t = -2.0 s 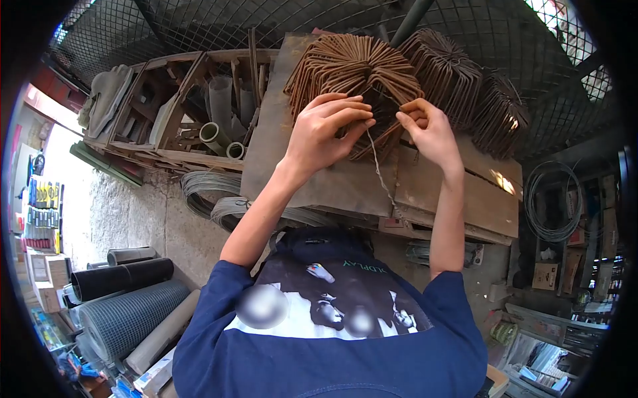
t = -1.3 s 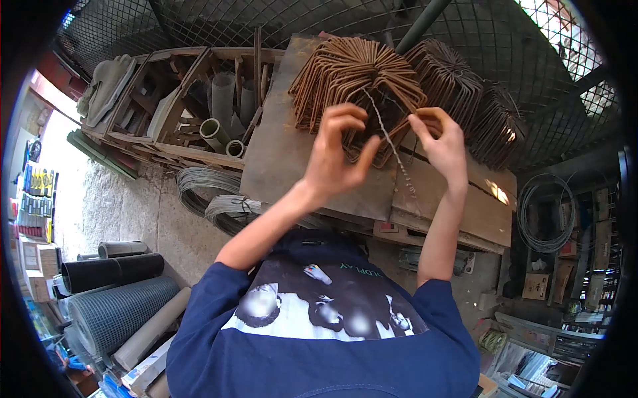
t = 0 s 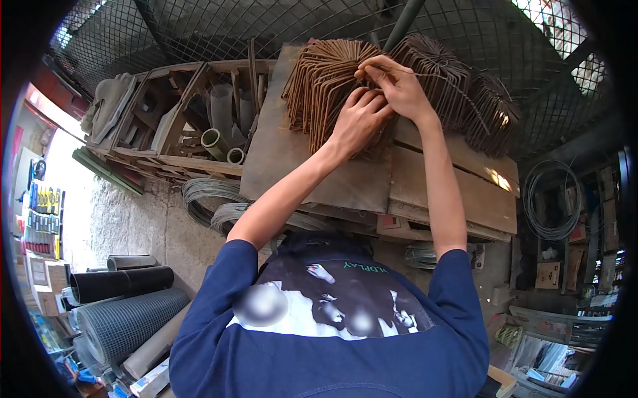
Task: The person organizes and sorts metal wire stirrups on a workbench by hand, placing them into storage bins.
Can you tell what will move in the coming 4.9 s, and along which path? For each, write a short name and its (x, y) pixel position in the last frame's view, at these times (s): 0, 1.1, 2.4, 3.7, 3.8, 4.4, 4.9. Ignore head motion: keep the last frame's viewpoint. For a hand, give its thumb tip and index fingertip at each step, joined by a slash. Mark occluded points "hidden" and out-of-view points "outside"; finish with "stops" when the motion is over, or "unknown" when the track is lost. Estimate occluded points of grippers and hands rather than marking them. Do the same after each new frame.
bundle of rusty wire stirrups: (337, 90) (337, 90) (351, 97) (354, 109) (356, 105) (356, 80) (358, 87)
twisted tie wire: (439, 80) (359, 94) (374, 108) (415, 91) (418, 78) (409, 3) (409, 45)
left hand: (378, 117)/(389, 106) (359, 92)/(356, 76) (375, 74)/(351, 92) (355, 37)/(350, 79) (355, 24)/(352, 66) outside outside/(346, 31)
right hand: (370, 68)/(363, 66) (358, 105)/(355, 97) (408, 77)/(390, 99) (404, 50)/(391, 90) (404, 40)/(394, 80) outside/(397, 10) (388, 11)/(392, 47)

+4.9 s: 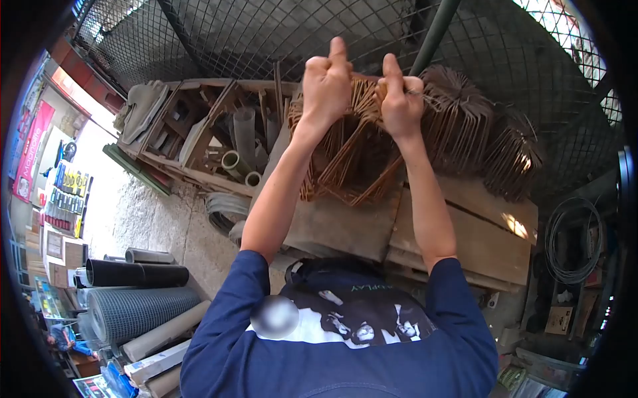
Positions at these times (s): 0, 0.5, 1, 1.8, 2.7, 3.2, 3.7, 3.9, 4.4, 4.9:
bundle of rusty wire stirrups: (351, 141) (329, 172) (347, 187) (343, 156) (326, 162) stops
twisted tie wire: (409, 94) (410, 151) (413, 166) (370, 83) (322, 175) (367, 205) (353, 241) (356, 244) (355, 246) (366, 224)
left hand: (338, 39)/(341, 78) (334, 82)/(342, 126) (331, 108)/(331, 153) (351, 32)/(352, 65) (333, 132)/(333, 153) (359, 167)/(345, 184) (347, 200)/(342, 208) (359, 205)/(348, 217) (363, 218)/(353, 215) (352, 164)/(377, 153)
right hand: (386, 53)/(390, 95) (395, 107)/(383, 147) (394, 121)/(392, 169) (382, 45)/(381, 79) (387, 103)/(381, 138) (374, 121)/(370, 149) (355, 161)/(356, 173) (348, 153)/(342, 163) (336, 182)/(345, 178) (340, 180)/(347, 179)

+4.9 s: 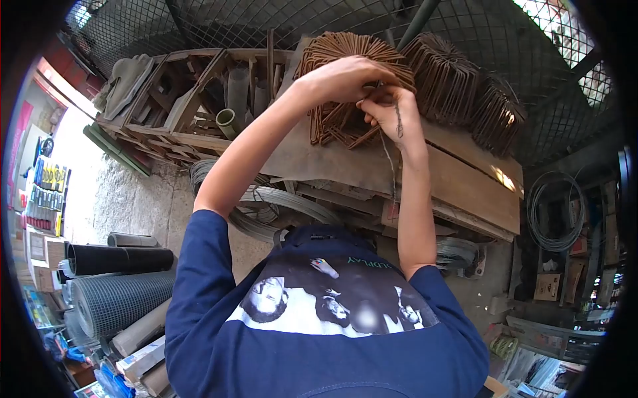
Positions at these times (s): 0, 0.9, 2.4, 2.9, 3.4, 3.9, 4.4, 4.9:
twisted tie wire: (385, 144) (361, 86) (339, 103) (333, 105) (319, 86) (335, 113) (384, 125) (365, 112)
left hand: (371, 90)/(393, 81) (370, 60)/(374, 67) (349, 90)/(359, 88) (346, 95)/(351, 95) (330, 82)/(340, 87) (339, 102)/(347, 99) (378, 124)/(379, 113) (341, 72)/(337, 50)
right hand: (361, 102)/(367, 102) (366, 99)/(372, 111) (387, 79)/(398, 84) (387, 79)/(396, 81) (392, 93)/(394, 103) (388, 73)/(398, 80) (359, 69)/(372, 66) (361, 71)/(373, 70)

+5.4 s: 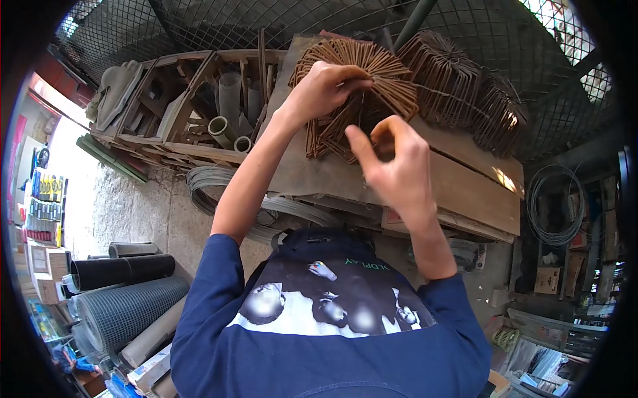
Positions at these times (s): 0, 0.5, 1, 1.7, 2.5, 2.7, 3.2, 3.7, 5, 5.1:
twisted tie wire: (409, 86) (374, 105) (376, 100) (374, 106) (377, 106) (378, 110) (378, 110) (383, 133) (431, 120) (423, 119)
left hand: (364, 84)/(366, 76) (349, 76)/(355, 80) (339, 105)/(348, 109) (358, 129)/(346, 104) (353, 83)/(357, 86) (352, 82)/(355, 87) (366, 71)/(366, 71) (371, 121)/(383, 103) (365, 84)/(366, 83) (377, 89)/(381, 81)
right hand: (348, 139)/(375, 125) (377, 106)/(381, 126) (385, 102)/(388, 122) (378, 116)/(364, 123) (390, 118)/(392, 135) (393, 124)/(394, 140) (385, 121)/(385, 137) (378, 117)/(377, 134) (398, 113)/(379, 113) (372, 119)/(362, 115)

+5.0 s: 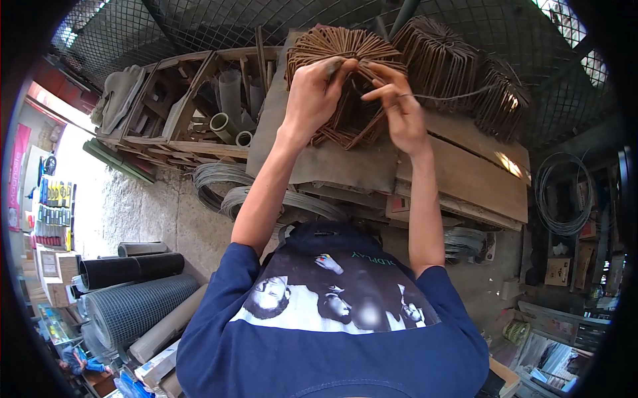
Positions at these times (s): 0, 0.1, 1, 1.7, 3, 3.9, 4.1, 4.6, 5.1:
bundle of rusty wire stirrups: (347, 84) (347, 84) (347, 84) (347, 84) (347, 84) (346, 94) (348, 88) (346, 81) (343, 69)
twisted tie wire: (419, 97) (410, 96) (407, 69) (385, 84) (370, 139) (411, 27) (415, 17) outside outside
left hand: (349, 67)/(351, 66) (360, 70)/(364, 62) (346, 70)/(342, 87) (337, 71)/(346, 87) (353, 106)/(339, 127) (344, 10)/(336, 45) outside/(328, 24) outside outside
right hand: (383, 91)/(366, 93) (358, 100)/(349, 98) (360, 85)/(384, 94) (401, 83)/(397, 85) (398, 92)/(387, 103) (392, 8)/(400, 37) outside/(390, 21) outside outside

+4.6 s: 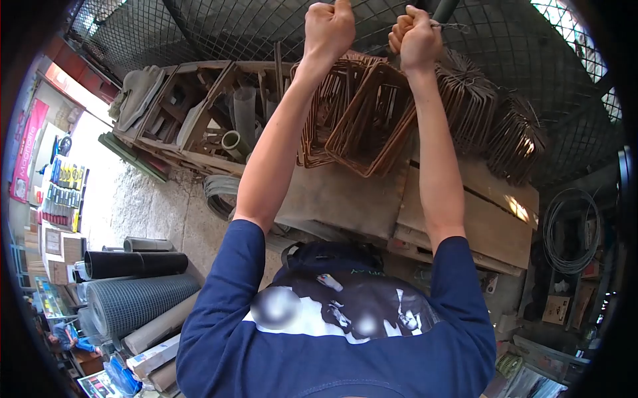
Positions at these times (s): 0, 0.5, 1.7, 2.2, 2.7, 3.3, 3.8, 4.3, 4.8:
bundle of rusty wire stirrups: (359, 113) (359, 96) (350, 120) (348, 121) (346, 118) (345, 112) (344, 107) (343, 104) (341, 110)
twisted tie wire: (434, 25) (415, 13) (371, 40) (377, 59) (368, 65) (359, 70) (353, 82) (348, 84) (354, 80)
left hand: (343, 1)/(339, 32) outside/(350, 25) (361, 32)/(356, 68) (387, 63)/(390, 57) (377, 46)/(367, 32) (350, 49)/(325, 52) (325, 55)/(315, 58) (319, 63)/(312, 67) (328, 59)/(316, 60)
right hand: (411, 11)/(407, 31) outside/(405, 24) (373, 25)/(354, 26) (355, 56)/(350, 58) (354, 66)/(350, 62) (373, 66)/(361, 72) (381, 72)/(369, 81) (387, 74)/(375, 83) (387, 62)/(369, 67)

